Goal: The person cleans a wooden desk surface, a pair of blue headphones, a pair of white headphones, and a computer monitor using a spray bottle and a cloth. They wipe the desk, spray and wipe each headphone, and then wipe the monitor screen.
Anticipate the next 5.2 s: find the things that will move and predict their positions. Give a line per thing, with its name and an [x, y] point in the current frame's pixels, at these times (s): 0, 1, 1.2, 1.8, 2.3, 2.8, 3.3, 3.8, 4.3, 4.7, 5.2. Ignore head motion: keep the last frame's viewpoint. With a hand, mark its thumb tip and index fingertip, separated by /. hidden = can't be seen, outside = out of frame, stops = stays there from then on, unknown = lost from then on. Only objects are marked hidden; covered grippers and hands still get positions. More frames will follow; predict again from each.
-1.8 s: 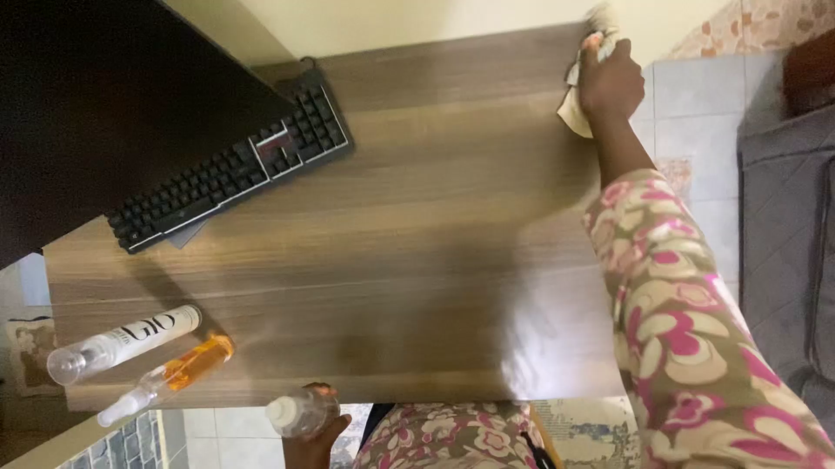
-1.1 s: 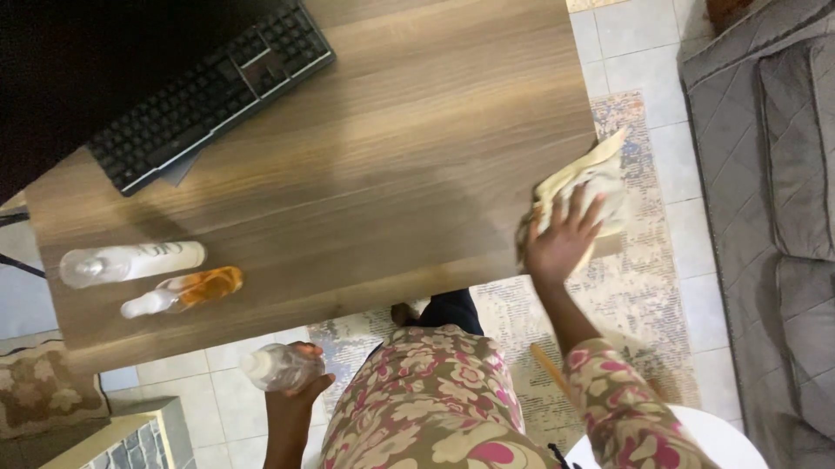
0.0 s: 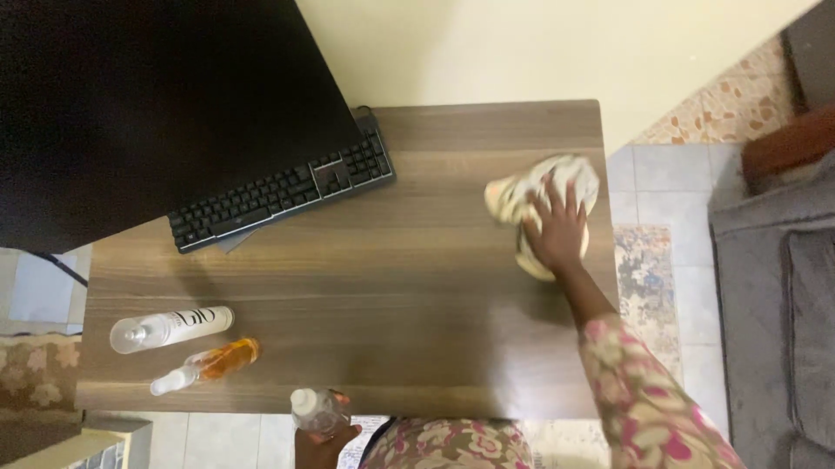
pale yellow cloth: [545, 202] [415, 338] [456, 326] [369, 325] [355, 342] stops
clear spray bottle: [318, 410] [318, 395] [283, 416] outside outside outside outside [329, 433] [335, 425] [325, 434] [314, 449]
tall white bottle: [172, 327] [172, 327] [172, 327] [172, 327] [184, 310] [196, 291] [435, 243] [485, 192] [529, 101] [565, 75] [555, 82]
left hand: [360, 430]/[342, 404] [353, 414]/[340, 386] [315, 439]/[308, 408] outside outside outside outside/[278, 461] [362, 441]/[348, 413] [348, 404]/[351, 394] [363, 437]/[344, 409] [352, 442]/[324, 422]
right hand: [523, 217]/[528, 191] [412, 401]/[396, 379] [459, 360]/[447, 326] [304, 401]/[320, 356] [60, 424]/[20, 368] [163, 338]/[139, 305] [396, 288]/[406, 254] [471, 219]/[483, 176] [530, 106]/[549, 60] [563, 72]/[601, 27] [509, 129]/[564, 104]

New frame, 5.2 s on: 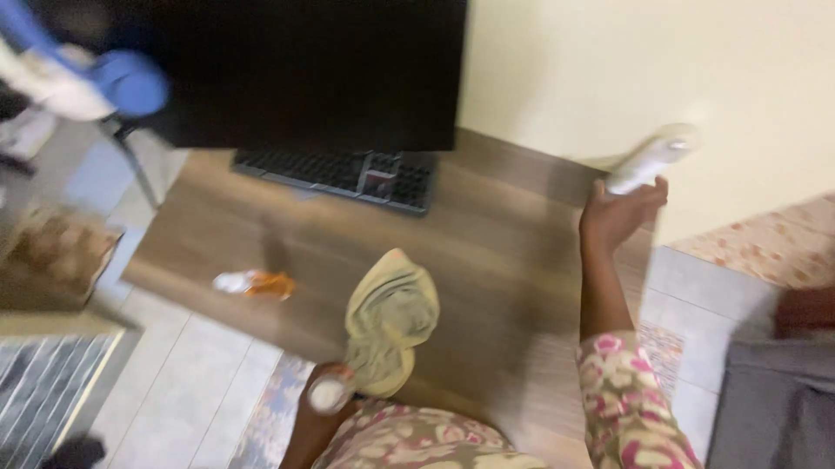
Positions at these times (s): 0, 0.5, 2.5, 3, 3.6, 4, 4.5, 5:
clear spray bottle: [330, 392] [231, 398] hidden [304, 337] [238, 355] [214, 358] [156, 333] [88, 328]
left hand: [363, 400]/[346, 373] [260, 405]/[247, 376] unknown
right hand: [601, 185]/[659, 180] [262, 316]/[273, 256] [576, 182]/[581, 183] [279, 348]/[305, 268] [181, 353]/[197, 289] [179, 342]/[195, 293] [122, 327]/[119, 274] [45, 328]/[15, 276]

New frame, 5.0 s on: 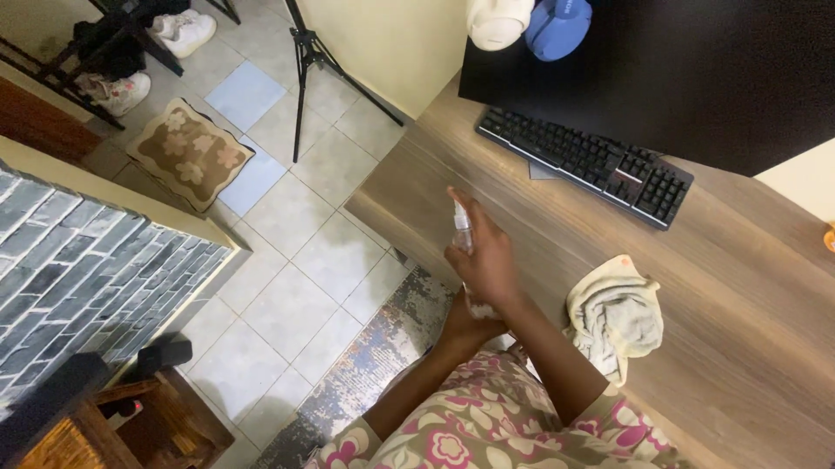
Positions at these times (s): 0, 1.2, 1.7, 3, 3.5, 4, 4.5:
pale yellow cloth: [614, 317] [614, 317] [614, 317] [461, 191] [426, 136] [523, 292] [697, 377]
clear spray bottle: [471, 261] [581, 306] [646, 404] [287, 250] [257, 267] [340, 234] [321, 233]
left hand: [510, 332]/[497, 290] [587, 377]/[577, 339] outside/[635, 422] [321, 276]/[319, 241] [264, 263]/[289, 262] [372, 270]/[377, 237] [355, 274]/[362, 240]
right hand: [457, 251]/[453, 194] [578, 282]/[604, 243] [644, 403]/[681, 356] [423, 177]/[434, 155] [391, 130]/[402, 108] [513, 292]/[531, 272] [673, 333]/[707, 315]

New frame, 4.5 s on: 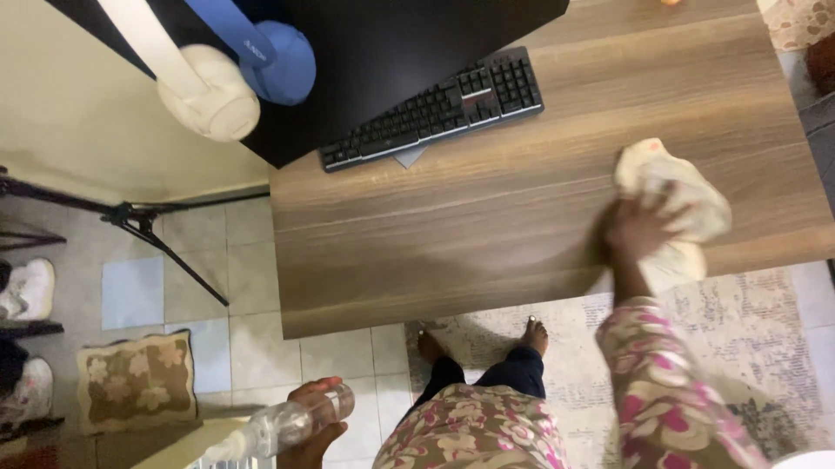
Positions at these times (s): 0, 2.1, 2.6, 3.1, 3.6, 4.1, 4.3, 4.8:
pale yellow cloth: [676, 208] [636, 47] [609, 35] [758, 209] [628, 137] [472, 266] [616, 179] [523, 242]
clear spray bottle: [280, 427] [447, 341] [465, 299] [493, 233] [392, 323] [286, 346] [302, 355] [401, 286]
left hand: [345, 426]/[323, 389] [456, 327]/[463, 313] unknown
right hand: [630, 202]/[641, 167] [652, 38]/[654, 3] [605, 36]/[618, 12] [763, 205]/[768, 174] [592, 128]/[612, 104] [492, 226]/[492, 215] [673, 182]/[674, 144] [526, 255]/[522, 245]

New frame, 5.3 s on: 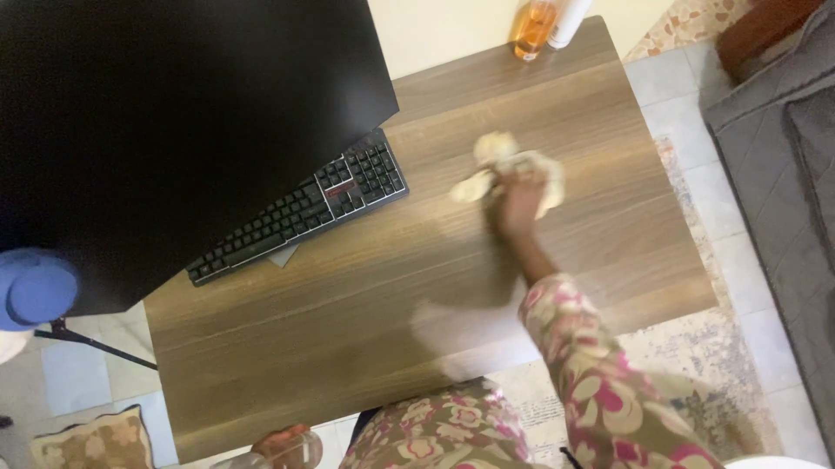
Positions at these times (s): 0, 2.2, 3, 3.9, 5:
pale yellow cloth: [515, 176] [149, 421] [407, 409] [383, 401] [383, 405]
clear spray bottle: [280, 457] outside outside [187, 413] [311, 424]
blue headphones: [34, 288] [34, 288] [34, 288] [34, 288] outside
left hand: [284, 431]/[304, 418] outside outside [179, 422]/[120, 417] outside
right hand: [494, 193]/[495, 173] [163, 443]/[143, 419] [418, 420]/[394, 403] [354, 359]/[352, 308] outside/[244, 409]

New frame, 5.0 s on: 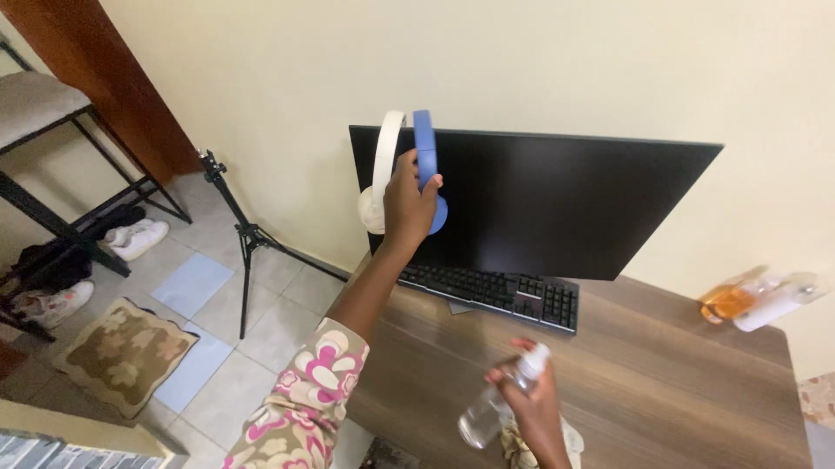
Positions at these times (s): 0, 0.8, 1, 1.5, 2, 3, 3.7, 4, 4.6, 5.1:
clear spray bottle: [502, 399] [578, 445] [569, 444] [526, 456] outside outside outside outside outside outside
blue headphones: [429, 176] [483, 86] [493, 134] [502, 347] [431, 375] [417, 398] [486, 458] outside outside outside
left hand: [437, 179]/[425, 155] [478, 79]/[461, 16] [477, 115]/[454, 51] [495, 328]/[489, 280] [426, 368]/[448, 351] [411, 383]/[429, 398] [479, 458]/[510, 446] [493, 457]/[521, 460] [472, 446]/[525, 439] [480, 452]/[537, 450]
right hand: [491, 374]/[511, 343] [589, 406]/[635, 363] [579, 401]/[634, 365] [519, 409]/[547, 361] [489, 427]/[519, 403] outside outside outside outside outside

